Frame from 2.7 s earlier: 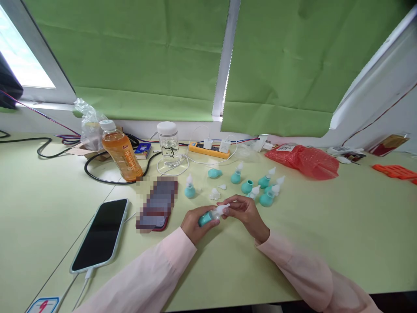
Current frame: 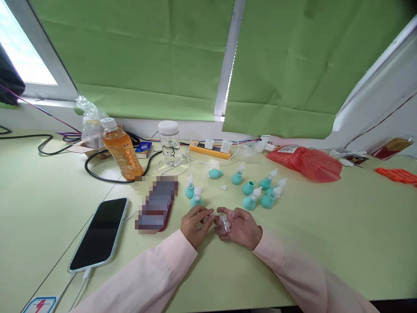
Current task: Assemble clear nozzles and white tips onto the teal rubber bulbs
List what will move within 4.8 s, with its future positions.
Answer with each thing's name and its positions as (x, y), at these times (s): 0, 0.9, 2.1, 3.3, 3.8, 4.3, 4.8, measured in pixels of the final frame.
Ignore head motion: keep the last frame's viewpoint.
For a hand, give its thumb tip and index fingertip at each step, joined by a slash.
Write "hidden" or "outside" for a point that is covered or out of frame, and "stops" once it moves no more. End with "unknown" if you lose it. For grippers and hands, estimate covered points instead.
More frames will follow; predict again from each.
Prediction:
teal rubber bulb: (248, 188) (248, 188) (248, 188) (246, 189) (250, 181) (255, 172) (222, 222)
clear plastic nozzle: (225, 223) (220, 218) (217, 219) (211, 218) (212, 218) (212, 218) (207, 212)
left hand: (213, 216)/(216, 213) (215, 219)/(220, 211) (219, 225)/(221, 210) (214, 224)/(213, 215) (213, 223)/(213, 214) (215, 222)/(211, 213) (213, 216)/(210, 206)
right hand: (230, 217)/(221, 212) (222, 219)/(217, 210) (222, 216)/(223, 216) (250, 188)/(245, 185) unknown

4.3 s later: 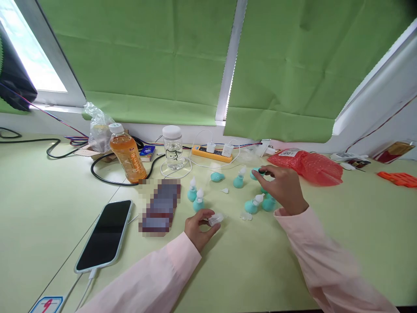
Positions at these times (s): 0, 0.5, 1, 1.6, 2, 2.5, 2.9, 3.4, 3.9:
teal rubber bulb: (257, 175) (224, 225) (236, 228) (237, 231) (236, 233) (244, 220) (239, 228) (235, 230) (235, 232)
clear plastic nozzle: (214, 220) (210, 215) (222, 224) (224, 230) (224, 232) (234, 213) (227, 220) (224, 222) (225, 224)
white cone tip: hidden hidden hidden (211, 215) (211, 215) (215, 216) stops
left hand: (218, 224)/(214, 215) (215, 218)/(212, 209) (223, 227)/(222, 216) (227, 236)/(227, 227) (227, 237)/(228, 225) (212, 220)/(218, 220) (222, 221)/(219, 214) (217, 216)/(219, 211) (218, 219)/(221, 216)
right hand: (256, 174)/(257, 173) (222, 234)/(221, 214) (230, 228)/(226, 221) (233, 235)/(229, 234) (230, 242)/(229, 240) (234, 220)/(234, 222) (230, 228)/(231, 231) (224, 230)/(228, 233) (222, 232)/(230, 237)

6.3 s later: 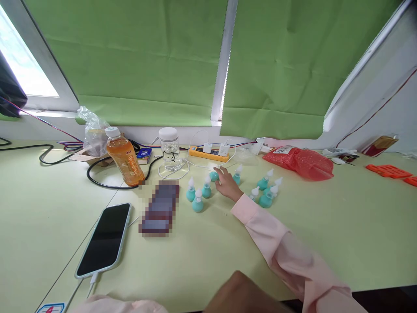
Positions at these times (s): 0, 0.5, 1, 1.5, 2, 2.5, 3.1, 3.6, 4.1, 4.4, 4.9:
teal rubber bulb: (214, 177) (214, 179) (214, 179) (220, 189) (219, 207) (216, 206) (217, 202) stops
clear plastic nozzle: hidden hidden hidden hidden hidden hidden (240, 210) (228, 219) stops
right hand: (217, 182)/(215, 169) (218, 184)/(213, 175) (217, 185)/(213, 173) (224, 194)/(217, 184) (228, 212)/(222, 200) (242, 208)/(235, 210) (250, 213)/(239, 203) (227, 229)/(226, 215) stops

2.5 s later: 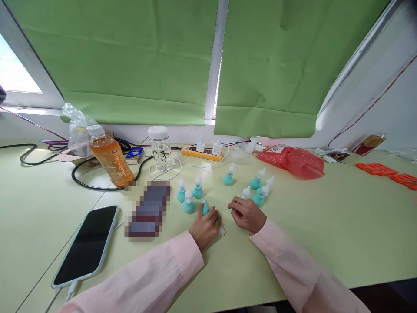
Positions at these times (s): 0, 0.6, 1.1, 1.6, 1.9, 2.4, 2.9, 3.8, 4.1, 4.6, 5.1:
teal rubber bulb: (205, 208) (202, 205) (202, 205) (202, 205) (202, 205) (202, 205) (202, 205) (202, 205) (203, 206) (204, 210) (208, 219)
clear plastic nozzle: hidden (232, 210) (218, 220) (219, 220) (220, 218) (220, 218) (219, 220) (220, 219) (221, 219) (226, 211) (227, 211)
left hand: (219, 219)/(221, 217) (217, 226)/(225, 224) (215, 220)/(212, 212) (214, 220)/(215, 215) (213, 228)/(216, 208) (214, 235)/(222, 215) (212, 236)/(212, 215) (210, 229)/(218, 211) (208, 228)/(218, 210) (209, 223)/(217, 212) (207, 227)/(213, 220)
right hand: (233, 209)/(227, 211) (241, 214)/(231, 203) (217, 231)/(217, 216) (218, 229)/(217, 216) (218, 227)/(218, 214) (217, 229)/(218, 215) (217, 230)/(216, 215) (218, 232)/(218, 214) (218, 232)/(217, 214) (225, 218)/(228, 207) (224, 214)/(227, 212)

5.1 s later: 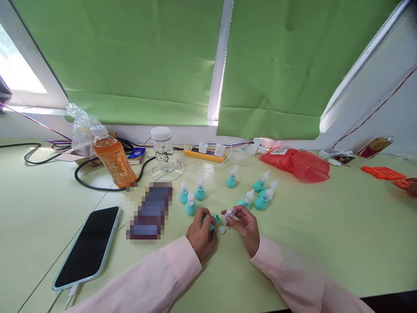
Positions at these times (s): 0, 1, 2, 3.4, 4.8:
teal rubber bulb: (211, 223) (211, 229) (211, 229) (204, 225) (208, 232)
clear plastic nozzle: (230, 214) (220, 225) (221, 227) (214, 219) (217, 228)
left hand: (209, 230)/(215, 223) (220, 230)/(217, 222) (223, 231)/(216, 223) (213, 224)/(209, 214) (216, 234)/(217, 222)
right hand: (227, 217)/(230, 215) (221, 226)/(221, 232) (219, 230)/(220, 239) (221, 232)/(216, 227) (220, 234)/(223, 227)

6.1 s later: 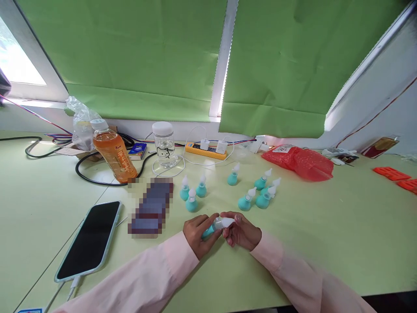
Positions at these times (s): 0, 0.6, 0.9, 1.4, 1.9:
white cone tip: (227, 222) (230, 222) (226, 222) (220, 208) (223, 211)
left hand: (220, 230)/(220, 217) (222, 231)/(221, 217) (219, 229)/(220, 215) (220, 226)/(226, 222) (226, 233)/(229, 225)
right hand: (236, 216)/(219, 218) (235, 217)/(223, 214) (234, 222)/(229, 219) (225, 223)/(225, 235) (225, 226)/(228, 235)

